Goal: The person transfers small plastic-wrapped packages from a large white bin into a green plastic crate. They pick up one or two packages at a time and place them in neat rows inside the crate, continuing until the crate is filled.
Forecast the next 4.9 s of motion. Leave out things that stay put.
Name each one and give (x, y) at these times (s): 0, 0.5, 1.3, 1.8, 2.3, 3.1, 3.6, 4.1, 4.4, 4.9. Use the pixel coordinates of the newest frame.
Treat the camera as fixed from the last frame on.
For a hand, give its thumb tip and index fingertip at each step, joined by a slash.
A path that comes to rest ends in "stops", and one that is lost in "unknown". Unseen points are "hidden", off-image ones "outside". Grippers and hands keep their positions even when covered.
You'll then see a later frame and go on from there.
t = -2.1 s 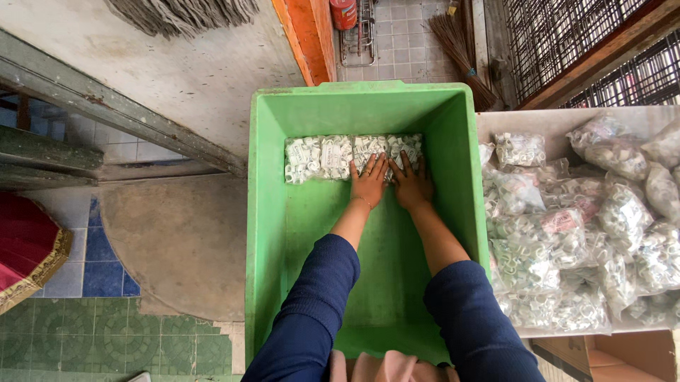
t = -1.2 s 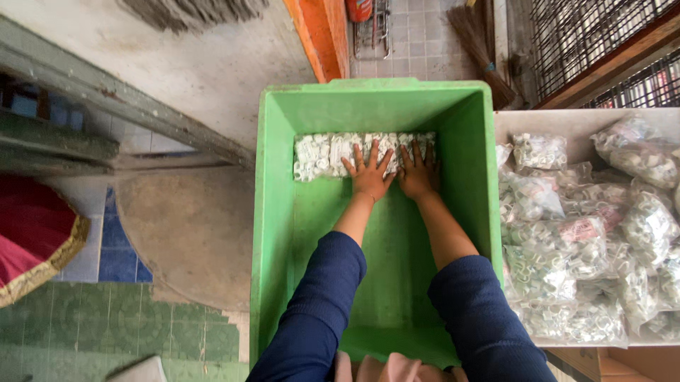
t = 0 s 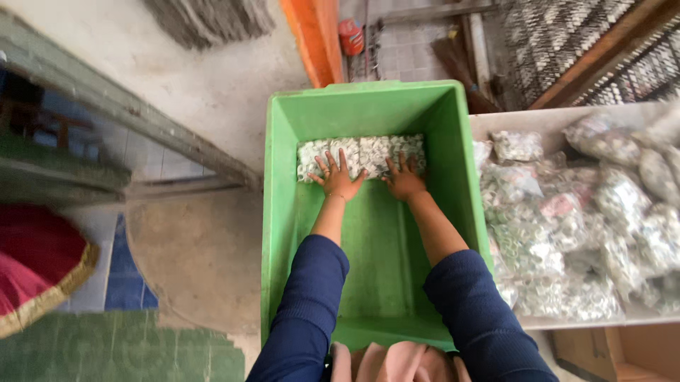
clear bag of white clips with white label: (661, 240) (661, 240) (661, 240) (661, 233) outside outside outside outside outside outside
left hand: (375, 167)/(343, 142) (492, 186)/(533, 159) outside outside outside outside outside outside outside outside
right hand: (371, 175)/(377, 152) (472, 192)/(473, 157) outside outside outside outside outside outside outside outside

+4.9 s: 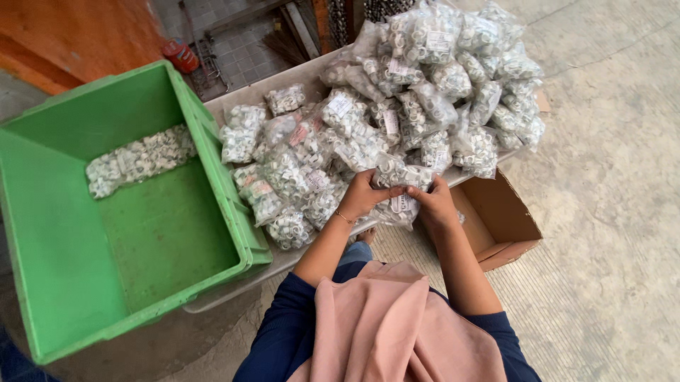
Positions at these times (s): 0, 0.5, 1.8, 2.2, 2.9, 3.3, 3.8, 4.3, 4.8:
clear bag of white clips with white label: (402, 185) (359, 166) (91, 160) (106, 182) (90, 207) (102, 215) (108, 215) (112, 214) (115, 215)
left hand: (408, 190)/(400, 176) (363, 192)/(348, 178) (25, 168)/(43, 166) (50, 178)/(46, 176) (81, 212)/(49, 197) (104, 225)/(77, 204) (101, 221)/(80, 206) (106, 223)/(83, 208) (110, 232)/(88, 210)
right hand: (397, 191)/(409, 176) (372, 168)/(377, 161) (65, 149)/(82, 146) (66, 189)/(101, 166) (63, 209)/(63, 187) (78, 220)/(64, 200) (85, 224)/(71, 207) (93, 228)/(75, 213) (99, 231)/(80, 216)

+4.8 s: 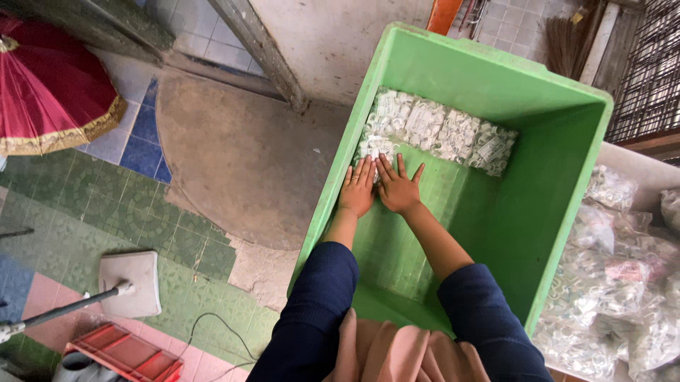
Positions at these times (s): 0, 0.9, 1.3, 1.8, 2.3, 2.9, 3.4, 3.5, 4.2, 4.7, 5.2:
left hand: (379, 188)/(381, 156) (406, 192)/(409, 155) (561, 210)/(596, 181) outside outside outside outside outside outside outside outside
right hand: (376, 184)/(371, 154) (406, 196)/(403, 162) (556, 225)/(589, 188) outside outside outside outside outside outside outside outside

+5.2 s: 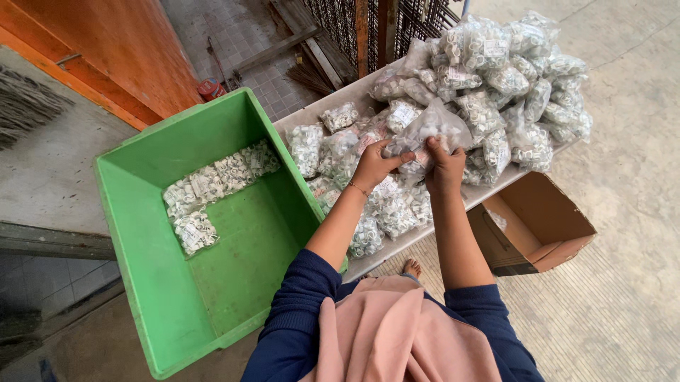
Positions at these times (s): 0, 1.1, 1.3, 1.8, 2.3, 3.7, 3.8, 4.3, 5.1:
clear bag of white clips with orange label: (427, 138) (392, 130) (374, 142) (300, 169) (217, 184) (225, 220) stops
left hand: (425, 153)/(414, 147) (407, 154)/(392, 151) (388, 163)/(370, 154) (317, 197)/(283, 179) (216, 206)/(186, 192) (219, 232)/(195, 212) (220, 230)/(196, 212) (220, 230)/(204, 208) (220, 232)/(204, 209)
right hand: (426, 131)/(439, 132) (399, 154)/(411, 121) (382, 171)/(388, 133) (303, 190)/(299, 159) (184, 193)/(197, 168) (197, 226)/(198, 202) (203, 228)/(199, 206) (207, 230)/(200, 212) (207, 230)/(201, 212)

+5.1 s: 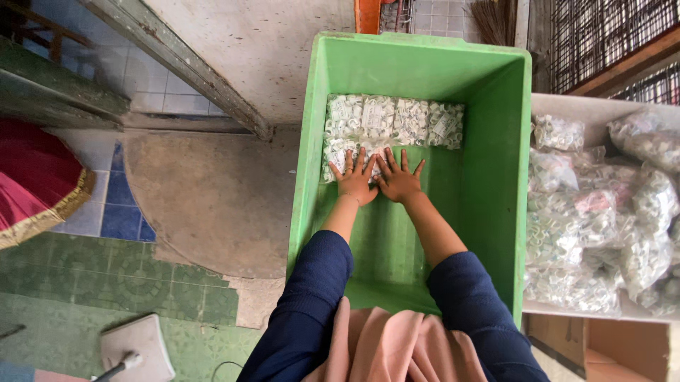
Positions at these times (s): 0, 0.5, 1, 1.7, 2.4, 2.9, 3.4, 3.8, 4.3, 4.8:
clear bag of white clips with white label: (657, 198) (657, 198) (657, 198) (661, 206) outside outside outside outside outside outside
left hand: (381, 189)/(379, 153) (449, 176)/(456, 127) (664, 235)/outside outside outside outside outside outside outside outside
right hand: (370, 178)/(371, 153) (441, 170)/(439, 137) (663, 236)/outside outside outside outside outside outside outside outside

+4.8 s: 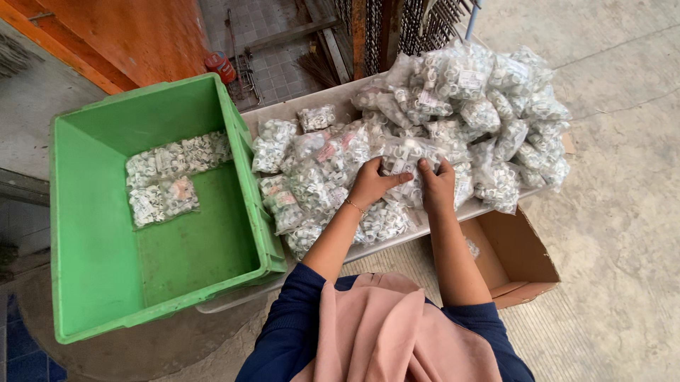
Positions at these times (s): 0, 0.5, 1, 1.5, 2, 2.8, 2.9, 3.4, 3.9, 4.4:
clear bag of white clips with white label: (410, 164) (369, 168) (364, 177) (353, 189) (349, 195) (210, 222) (190, 221) (95, 196) (145, 208) (168, 184)
left hand: (421, 176)/(407, 167) (368, 174)/(365, 172) (353, 177)/(348, 171) (351, 186)/(341, 160) (357, 198)/(345, 195) (213, 218)/(205, 221) (188, 212)/(178, 210) (99, 181)/(103, 182) (164, 203)/(156, 199) (177, 205)/(163, 177)
right hand: (412, 155)/(419, 153) (370, 172)/(377, 171) (357, 181)/(365, 175) (359, 213)/(377, 159) (347, 199)/(358, 183) (218, 225)/(212, 185) (194, 220)/(195, 188) (105, 181)/(133, 168) (139, 212)/(146, 177) (164, 199)/(171, 177)

